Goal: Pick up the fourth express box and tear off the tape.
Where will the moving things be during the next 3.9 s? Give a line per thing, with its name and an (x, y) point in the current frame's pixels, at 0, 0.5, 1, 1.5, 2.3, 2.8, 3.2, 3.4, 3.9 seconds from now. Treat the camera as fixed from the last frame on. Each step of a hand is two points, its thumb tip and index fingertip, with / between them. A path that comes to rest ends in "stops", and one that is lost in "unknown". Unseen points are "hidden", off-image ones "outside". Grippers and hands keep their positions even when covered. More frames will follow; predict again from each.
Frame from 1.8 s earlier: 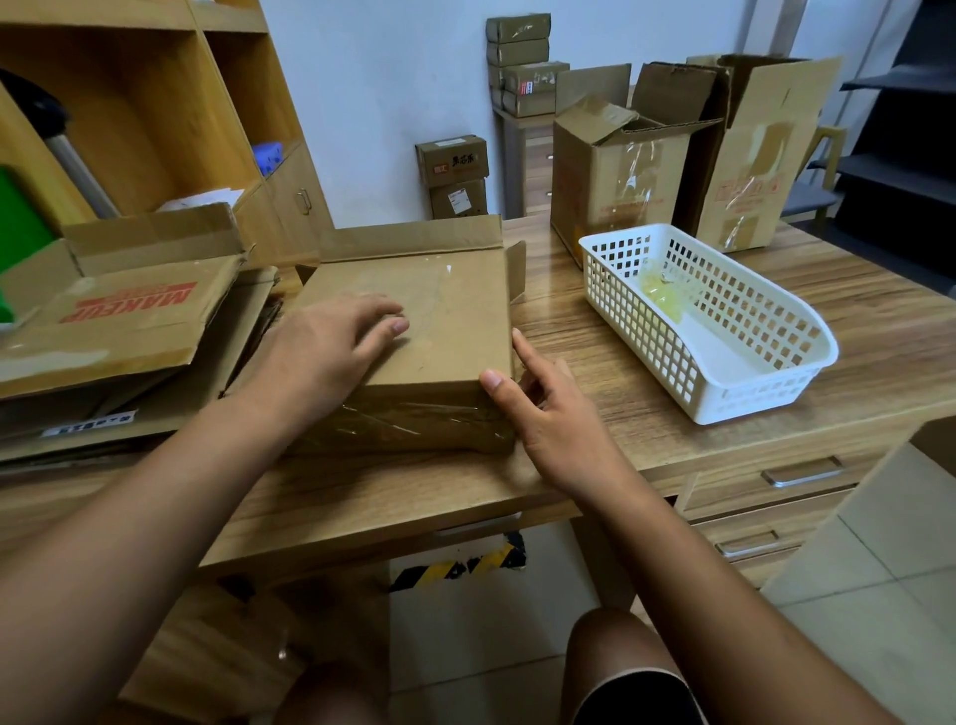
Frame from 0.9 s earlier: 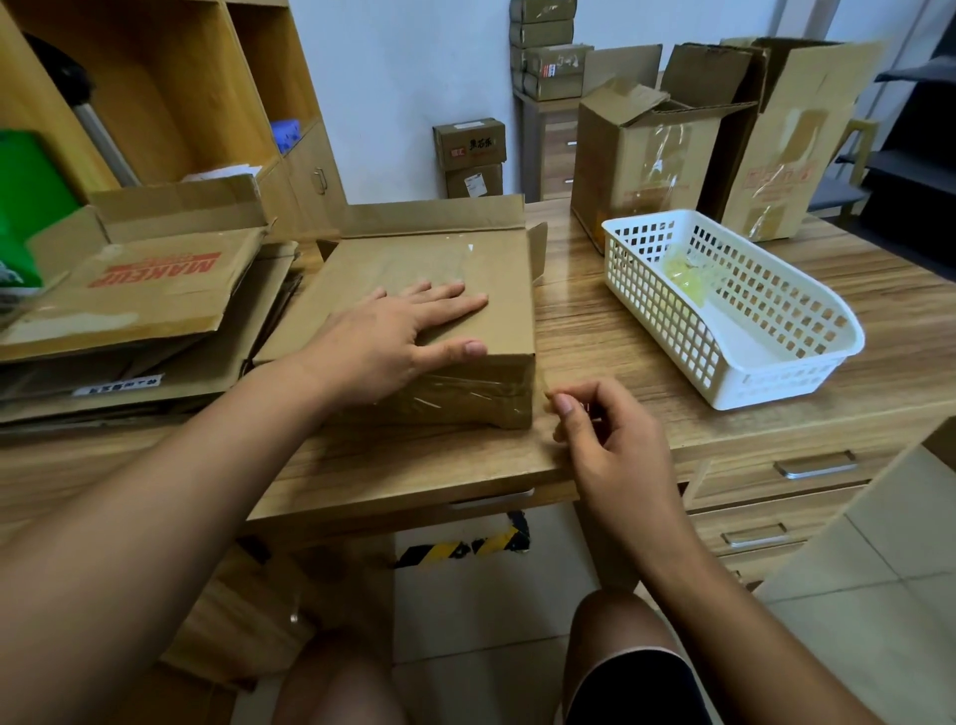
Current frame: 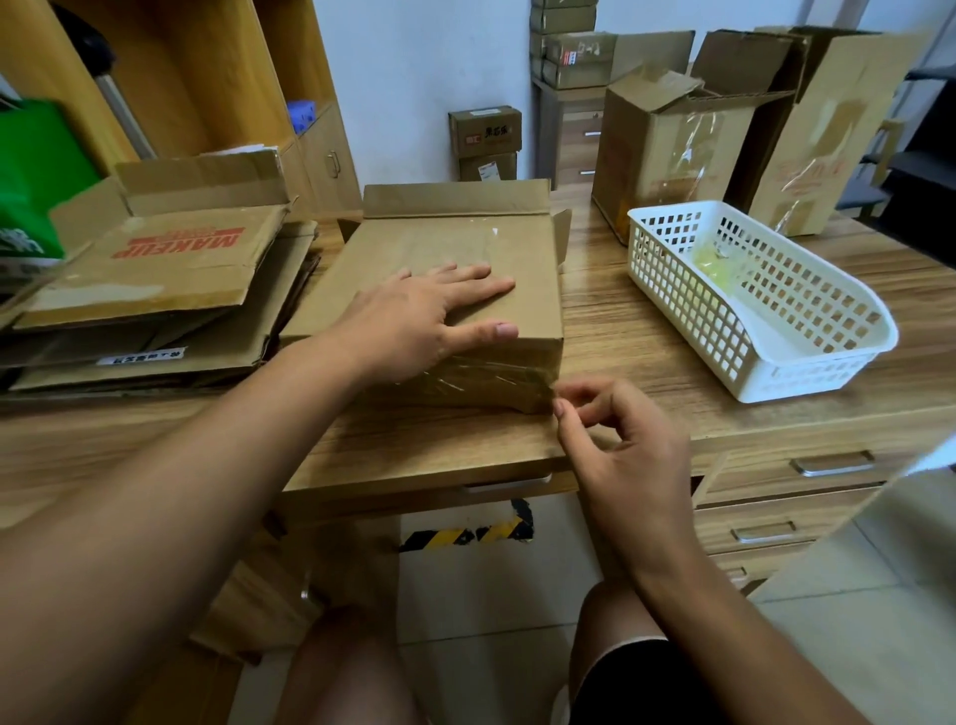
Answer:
strip of clear packing tape: (541, 392) (500, 418) (622, 341) (721, 227) (718, 286) (713, 285) hidden hidden hidden
right hand: (566, 400)/(585, 427) (505, 437)/(515, 441) (602, 366)/(614, 322) (747, 195)/(740, 177) (705, 263)/(711, 264) (714, 268)/(734, 230) (710, 261)/(686, 250) (723, 266)/(703, 195) (718, 240)/(704, 205)

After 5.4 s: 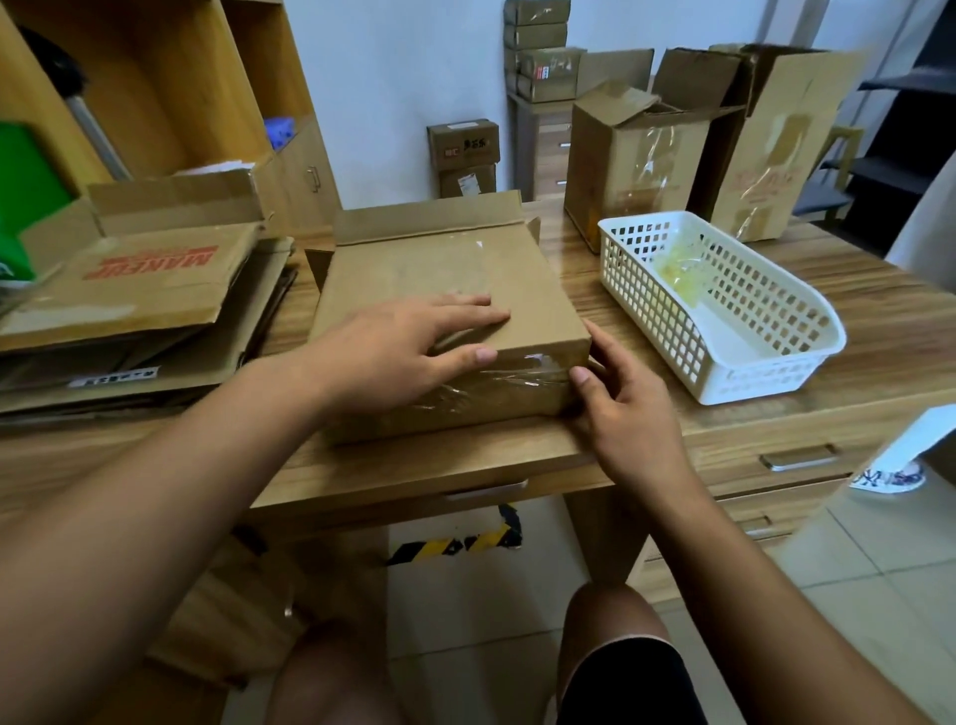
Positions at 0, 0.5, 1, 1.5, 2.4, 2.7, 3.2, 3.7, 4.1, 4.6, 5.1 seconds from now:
right hand: (579, 373)/(579, 313) (596, 358)/(589, 304) (569, 374)/(586, 327) (532, 400)/(546, 348) (536, 405)/(519, 370) (555, 385)/(565, 334) (538, 387)/(564, 335) (509, 411)/(497, 371) (583, 368)/(581, 333) (589, 361)/(591, 331) (614, 359)/(620, 324)

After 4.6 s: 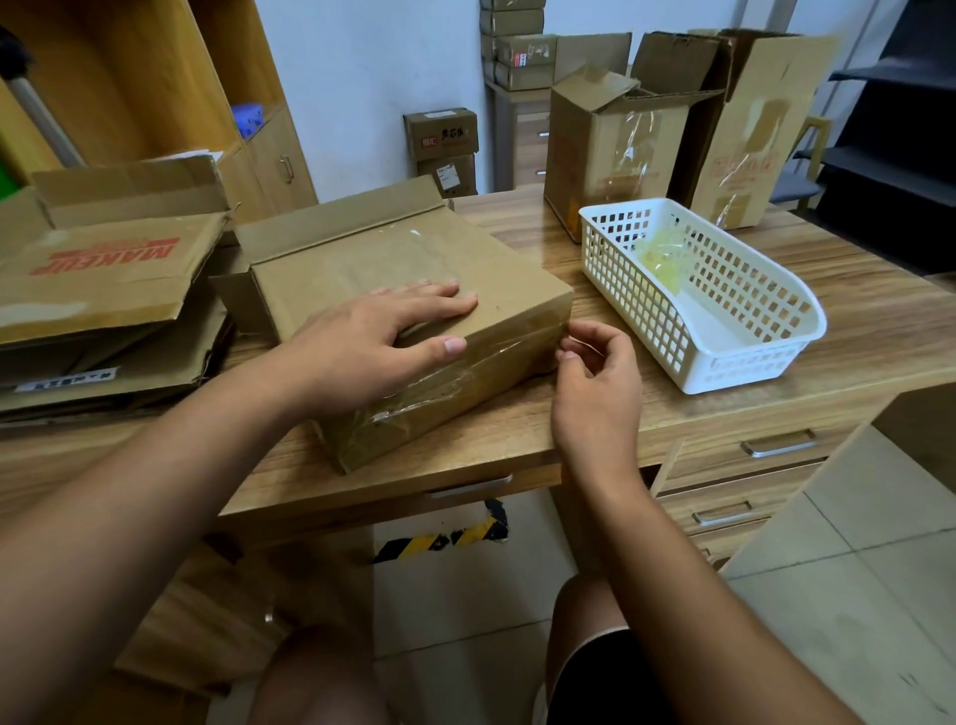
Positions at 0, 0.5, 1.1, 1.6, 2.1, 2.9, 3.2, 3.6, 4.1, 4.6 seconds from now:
flat brown cardboard box: (400, 314) (423, 314) (411, 310) (395, 314) (395, 315) (390, 317) stops
left hand: (467, 338)/(483, 288) (469, 358)/(496, 305) (430, 325)/(438, 324) (416, 322)/(454, 294) (400, 323)/(452, 291) stops
right hand: (572, 352)/(574, 321) (598, 350)/(603, 314) (570, 392)/(539, 348) (532, 412)/(497, 375) (532, 378)/(517, 349) (526, 364)/(512, 350) stops

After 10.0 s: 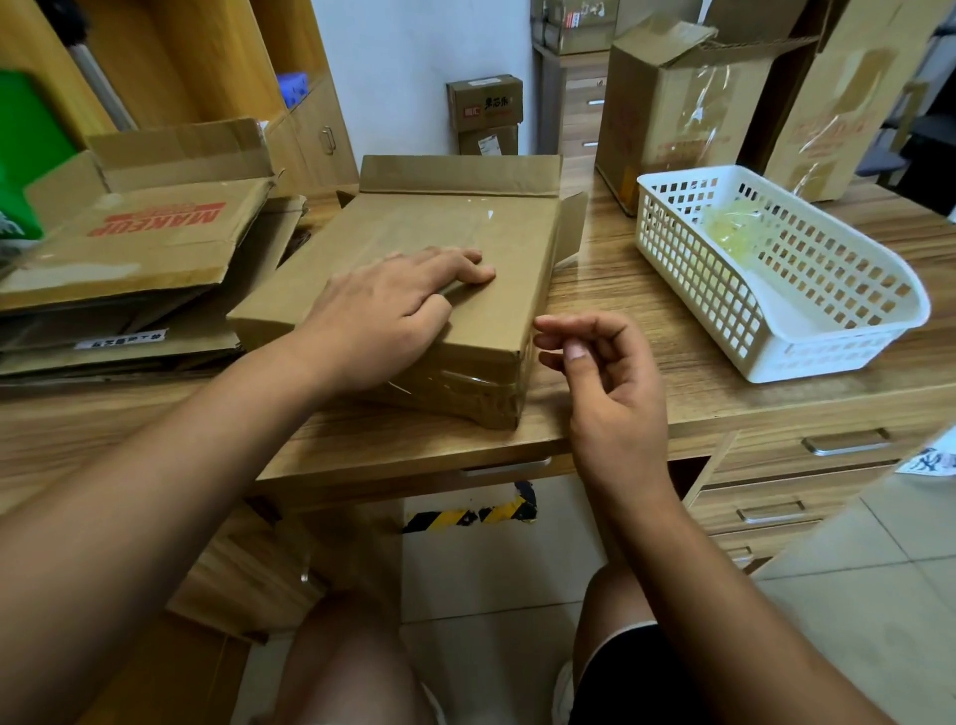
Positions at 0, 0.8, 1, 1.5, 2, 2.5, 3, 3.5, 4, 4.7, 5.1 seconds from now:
right hand: (570, 344)/(556, 326) (536, 334)/(552, 316) (532, 330)/(544, 308) (545, 340)/(562, 320) (554, 348)/(553, 328) (565, 331)/(565, 322) (561, 338)/(563, 323) (557, 336)/(565, 316) (532, 333)/(547, 307) (542, 335)/(560, 311) (533, 335)/(546, 312)

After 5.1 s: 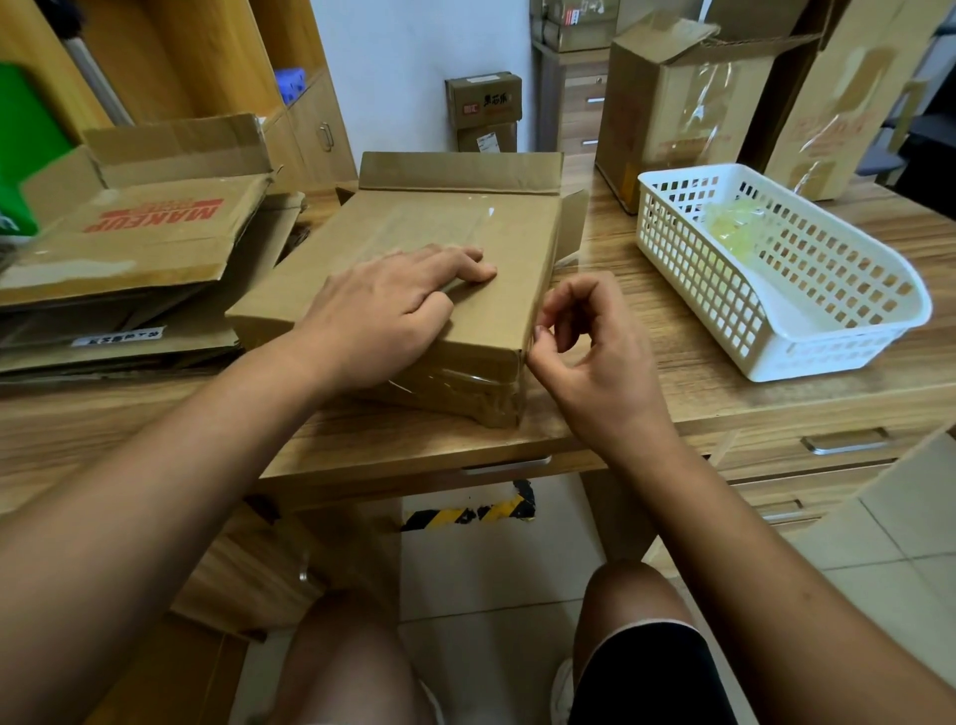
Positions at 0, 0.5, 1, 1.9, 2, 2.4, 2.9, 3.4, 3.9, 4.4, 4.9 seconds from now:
right hand: (534, 333)/(548, 310) (544, 341)/(563, 310) (542, 336)/(547, 319) (544, 340)/(543, 323) (544, 339)/(543, 330) (549, 340)/(542, 338) (550, 347)/(554, 314) (547, 349)/(539, 342) (553, 365)/(543, 360) (552, 368)/(566, 315) (551, 365)/(541, 354)

